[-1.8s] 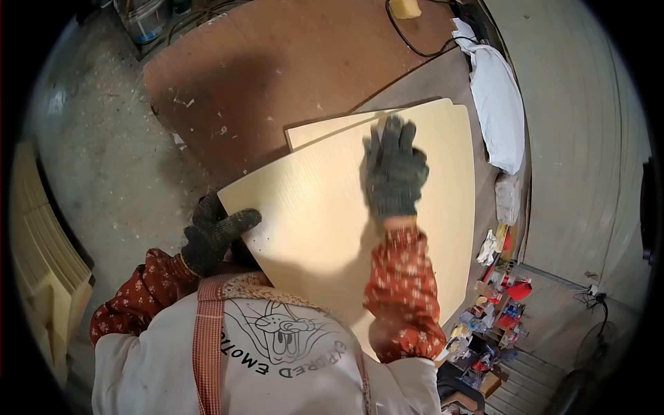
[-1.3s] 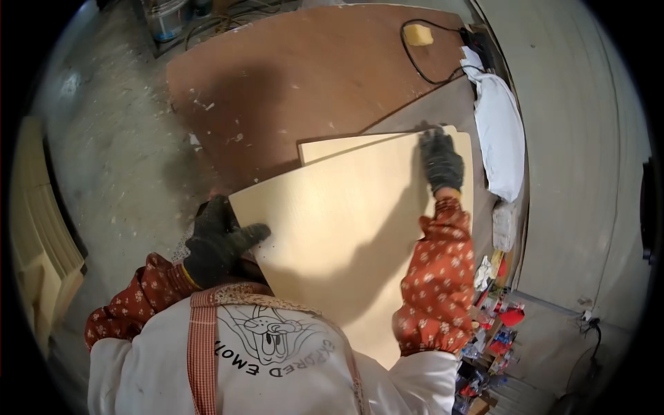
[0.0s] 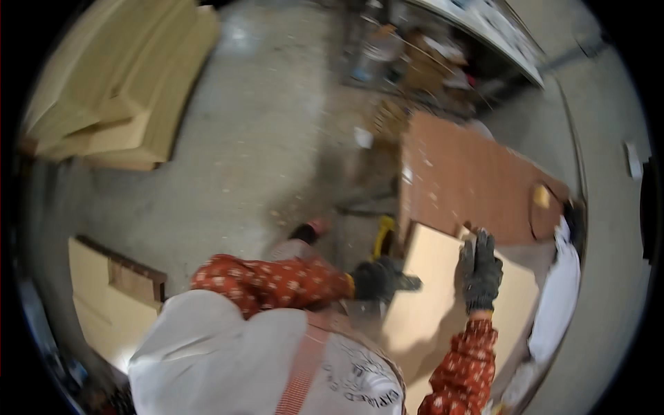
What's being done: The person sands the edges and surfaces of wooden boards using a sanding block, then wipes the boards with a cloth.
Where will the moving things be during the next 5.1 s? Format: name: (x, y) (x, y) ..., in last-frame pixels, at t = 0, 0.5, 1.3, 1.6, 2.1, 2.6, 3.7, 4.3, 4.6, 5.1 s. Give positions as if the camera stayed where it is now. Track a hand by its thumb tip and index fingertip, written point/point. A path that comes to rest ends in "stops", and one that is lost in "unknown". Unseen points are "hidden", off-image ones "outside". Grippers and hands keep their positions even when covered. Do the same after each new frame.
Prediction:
large pale wooden board: (456, 316) (462, 306) (453, 331) (455, 323) (453, 325) (450, 325) (451, 318) (453, 325) (461, 326) (453, 341)
grey sanding block: (471, 247) (461, 242) (423, 233) (421, 221) (409, 233) (418, 233) (386, 328) hidden hidden hidden
left hand: (407, 287)/(404, 283) (410, 283)/(411, 276) (391, 314)/(402, 304) (388, 319)/(398, 323) (392, 320)/(398, 323) (400, 319)/(399, 316) (381, 249)/(377, 251) (427, 248)/(430, 260) (425, 248)/(435, 261) (418, 230)/(436, 249)
right hand: (468, 245)/(481, 228) (457, 239)/(469, 220) (401, 239)/(435, 214) (411, 223)/(434, 211) (398, 236)/(426, 217) (409, 247)/(428, 233) (379, 326)/(409, 317) (383, 278)/(408, 271) (382, 242)/(407, 232) (366, 361)/(389, 380)

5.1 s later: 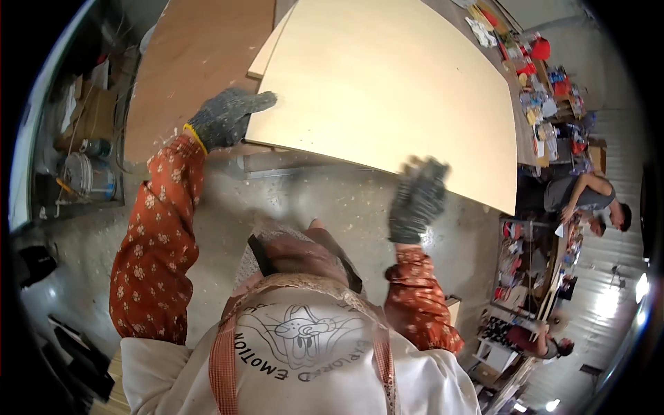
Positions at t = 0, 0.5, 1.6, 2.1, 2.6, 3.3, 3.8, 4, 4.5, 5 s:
large pale wooden board: (389, 83) (415, 101) (425, 104) (428, 108) (447, 107) (472, 126) (476, 127) (473, 124) (483, 121) (505, 113)
left hand: (248, 122)/(269, 98) (241, 120)/(245, 105) (233, 127)/(256, 92) (272, 98)/(241, 128) (267, 100)/(237, 129) (374, 114)/(393, 99) (369, 114)/(388, 97) (364, 113)/(383, 95) (376, 128)/(390, 101) (475, 204)/(488, 182)
right hand: (403, 174)/(428, 156) (463, 184)/(484, 172) (305, 165)/(331, 144) (278, 170)/(305, 144) (415, 162)/(428, 140) (484, 173)/(492, 166) (483, 176)/(496, 167) (491, 175)/(502, 168) (508, 186)/(514, 182) (510, 211)/(510, 209)

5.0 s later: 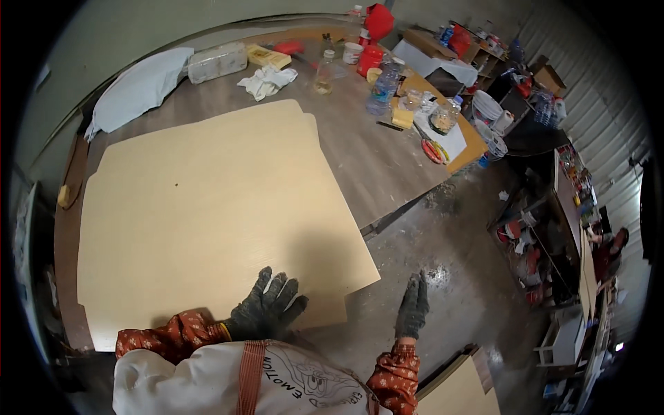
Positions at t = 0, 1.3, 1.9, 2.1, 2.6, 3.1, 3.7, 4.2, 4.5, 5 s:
large pale wooden board: (207, 223) (235, 184) (224, 202) (229, 200) (228, 216) (226, 233) (268, 226) (270, 209) stops
yellow sponge-like pad: (403, 118) (403, 118) (403, 118) (403, 118) (403, 118) (403, 118) (403, 118) (403, 118) (403, 118) (389, 123)
left hand: (295, 333)/(301, 297) (371, 227)/(363, 217) (356, 293)/(354, 278) (360, 301)/(354, 291) (342, 298)/(317, 324) (332, 314)/(319, 327) (347, 318)/(327, 328) (342, 348)/(324, 356) (353, 365)/(340, 378) (385, 260)/(380, 258)
right hand: (413, 283)/(421, 273) (363, 139)/(361, 125) (358, 179)/(352, 172) (349, 166)/(343, 157) (257, 123)/(250, 109) (254, 127)/(253, 113) (347, 260)/(325, 244) (396, 180)/(389, 176) (411, 123)/(404, 112) (396, 122)/(380, 113)

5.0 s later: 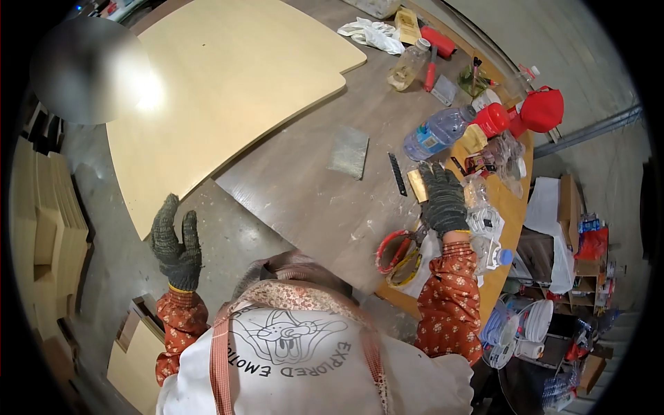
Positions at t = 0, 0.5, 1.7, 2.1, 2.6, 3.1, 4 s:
yellow sponge-like pad: (421, 185) (402, 154) (232, 280) (324, 269) (308, 261) (331, 268) (420, 291)
cut clear bottle with blue cap: (486, 255) (486, 255) (486, 255) (468, 257) (543, 226) (513, 205) (514, 208)
left hand: (187, 214)/(173, 198) (179, 221)/(164, 208) (223, 292)/(236, 239) (311, 266)/(323, 231) (302, 266)/(301, 228) (325, 275)/(314, 233) (423, 308)/(425, 259)
right hand: (430, 193)/(425, 164) (404, 177)/(408, 156) (239, 278)/(242, 248) (483, 257)/(507, 235) (574, 240)/(577, 231) (517, 209)/(529, 193) (462, 269)/(465, 251)

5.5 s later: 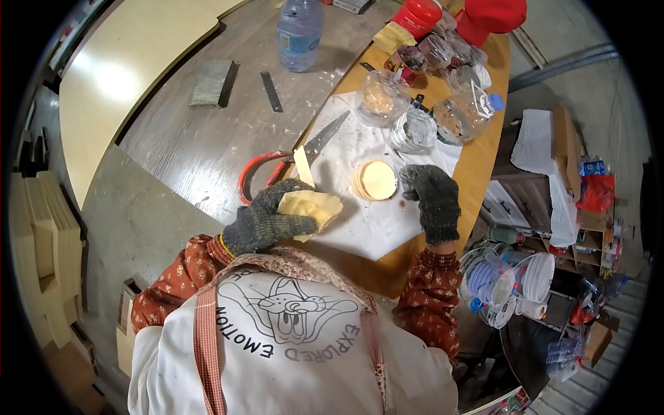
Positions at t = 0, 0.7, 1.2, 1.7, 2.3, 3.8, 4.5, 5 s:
yellow sponge-like pad: (311, 212) (312, 215) (325, 216) (334, 219) (358, 216) (363, 221) (353, 219) (360, 207)
thin pale wooden strip: (303, 167) (305, 170) (323, 172) (333, 175) (357, 175) (359, 184) (355, 178) (387, 186)
small thin blue tool: hidden hidden hidden hidden (395, 177) hidden (386, 185) (384, 201)
left hand: (312, 228)/(317, 189) (313, 229)/(318, 200) (324, 234)/(335, 202) (333, 240)/(345, 205) (354, 236)/(364, 203) (360, 239)/(368, 206) (347, 235)/(366, 198) (347, 211)/(371, 196)
right hand: (414, 180)/(408, 172) (404, 173)/(395, 161) (429, 175)/(415, 171) (396, 164)/(391, 162) (409, 184)/(402, 171) (396, 196)/(393, 179) (387, 198)/(385, 181) (378, 200)/(377, 184)

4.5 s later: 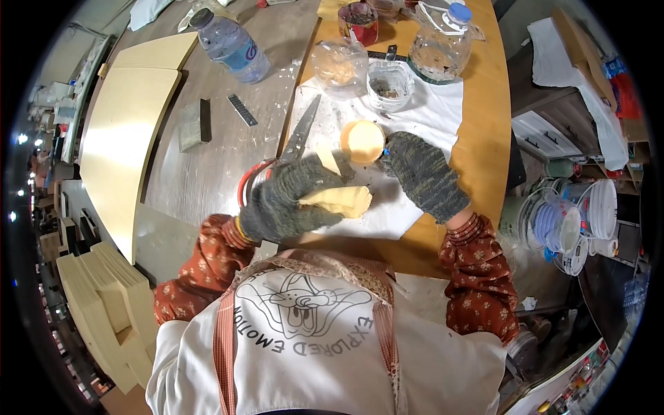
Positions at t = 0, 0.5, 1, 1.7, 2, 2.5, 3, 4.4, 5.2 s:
yellow sponge-like pad: (340, 201) (355, 186) (348, 185) (295, 187) (284, 213) (245, 205) (215, 239) (189, 230) (191, 228)
thin pale wooden strip: (328, 160) (378, 154) (365, 149) (302, 137) (292, 163) (242, 154) (204, 196) (182, 200) (187, 199)
small thin blue tool: (386, 153) (390, 170) (393, 188) (499, 292) (476, 309) (409, 265) (286, 181) hidden hidden
red and yellow scissors: (278, 165) (278, 165) (278, 165) (278, 165) (278, 165) (278, 165) (278, 165) (304, 179) (232, 230)
left hand: (339, 220)/(348, 175) (343, 194)/(365, 170) (341, 198)/(363, 172) (286, 209)/(308, 170) (275, 231)/(298, 197) (237, 229)/(258, 187) (214, 264)/(217, 226) (187, 247)/(194, 216) (187, 244)/(194, 216)
right hand: (393, 166)/(383, 149) (383, 171)/(377, 155) (401, 198)/(399, 177) (481, 305)/(502, 286) (474, 310)/(474, 306) (440, 314)/(457, 290) (283, 235)/(275, 196) (311, 200)/(321, 169) (268, 243)/(250, 229)

